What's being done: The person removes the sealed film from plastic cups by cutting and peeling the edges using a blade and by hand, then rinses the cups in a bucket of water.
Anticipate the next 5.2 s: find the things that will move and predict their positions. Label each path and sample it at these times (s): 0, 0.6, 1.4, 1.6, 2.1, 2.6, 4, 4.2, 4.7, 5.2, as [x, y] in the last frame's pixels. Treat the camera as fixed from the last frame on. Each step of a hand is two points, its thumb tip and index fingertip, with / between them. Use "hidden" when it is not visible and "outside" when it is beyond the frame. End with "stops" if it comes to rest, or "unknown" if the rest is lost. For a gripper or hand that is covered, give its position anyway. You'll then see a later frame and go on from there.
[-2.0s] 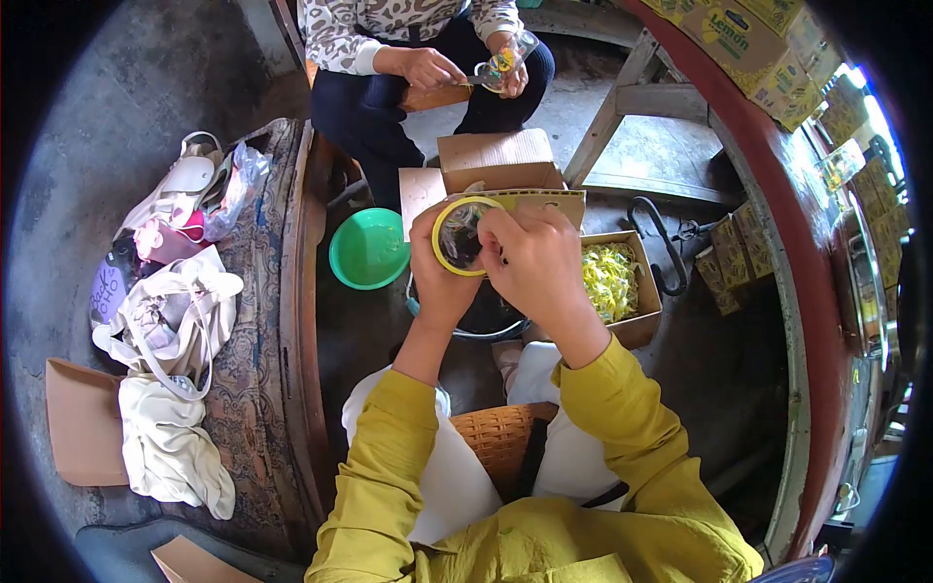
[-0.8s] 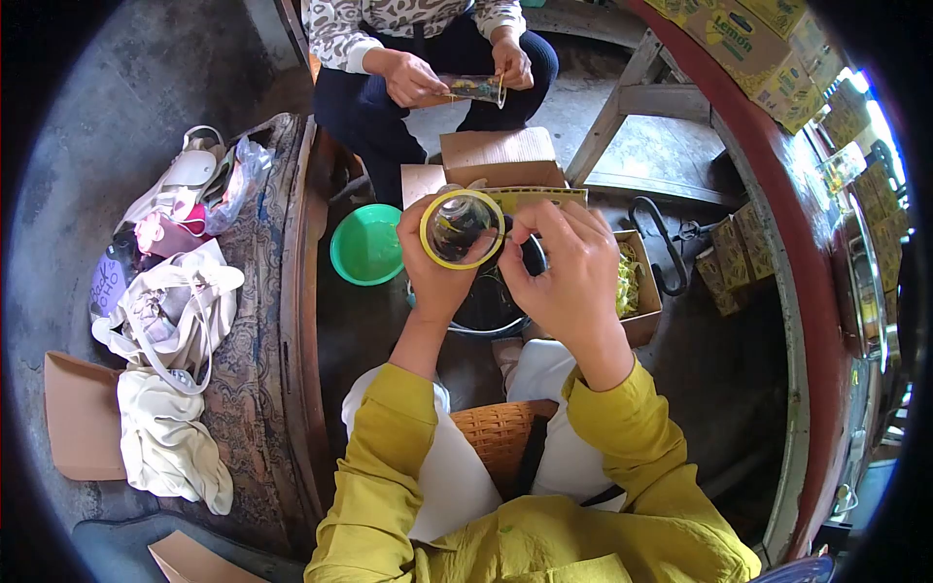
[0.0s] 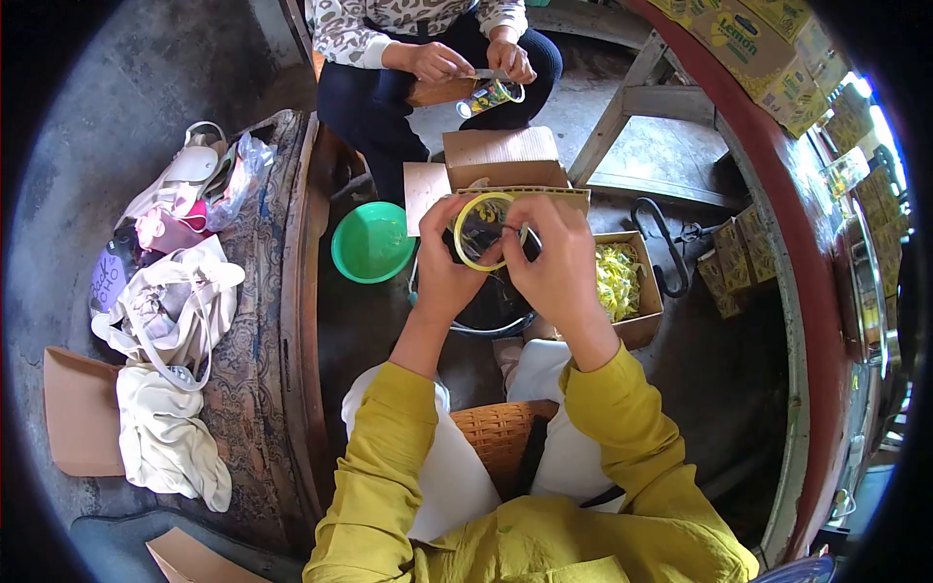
clear printed plastic cup with yellow rim: [481, 232] [560, 221] [596, 220] [565, 225] [464, 263] [471, 286] [876, 153] [855, 171] [843, 171] [840, 169]
flat metal blade: [513, 230] [593, 233] [655, 255] [661, 251] [602, 230] [634, 236] [625, 241] [624, 238] [622, 233] [620, 228]
left hand: [507, 242]/[456, 198] [552, 239]/[557, 197] [601, 236]/[599, 206] [581, 227]/[560, 203] [466, 278]/[458, 252] [482, 271]/[466, 272] unknown
right hand: [514, 233]/[517, 221] [622, 240]/[617, 215] [667, 269]/[670, 257] [668, 272]/[669, 264] [599, 262]/[596, 254] [619, 263]/[620, 252] [621, 265]/[619, 253] [625, 266]/[621, 251] [610, 260]/[602, 248] [616, 260]/[614, 243]

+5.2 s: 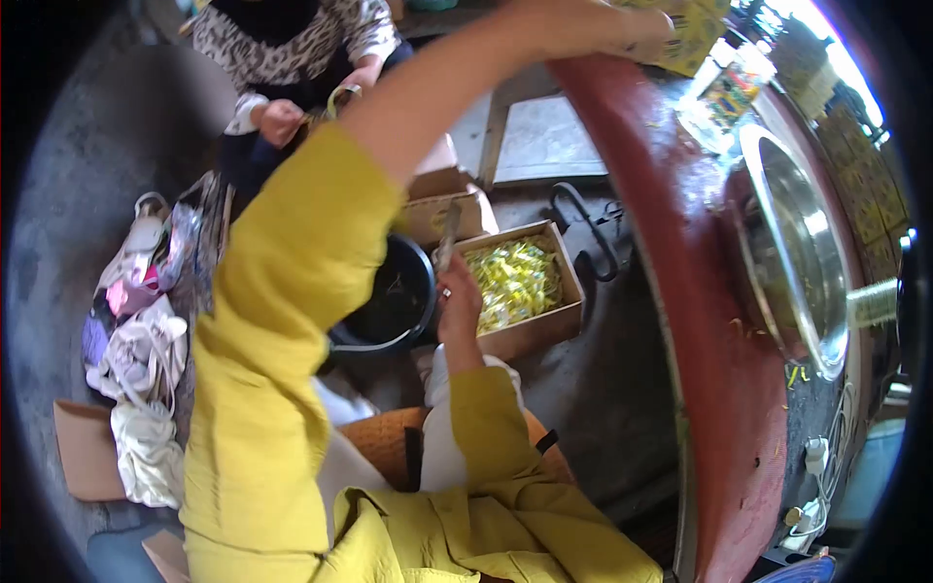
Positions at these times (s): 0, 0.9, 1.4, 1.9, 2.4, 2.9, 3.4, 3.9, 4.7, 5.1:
flat metal blade: [448, 238] [457, 239] [450, 244] [446, 245] [473, 226] [489, 222] [520, 223] [514, 223] stops
small bunch of yellow film scraps: hidden hidden hidden hidden [418, 261] [405, 261] [481, 252] hidden hidden hidden
left hand: [669, 27]/outside [393, 291]/[382, 294] [415, 290]/[402, 274] [421, 305]/[416, 296] [411, 266]/[414, 260] [398, 264]/[404, 260] [481, 261]/[489, 252] [484, 269]/[505, 251] [483, 270]/[504, 244] [459, 210]/[468, 188]
right hand: [441, 272]/[449, 253] [445, 271]/[448, 264] [438, 275]/[444, 266] [429, 279]/[437, 269] [455, 255]/[463, 247] [469, 250]/[478, 243] [497, 249]/[507, 243] [491, 249]/[501, 245] stops

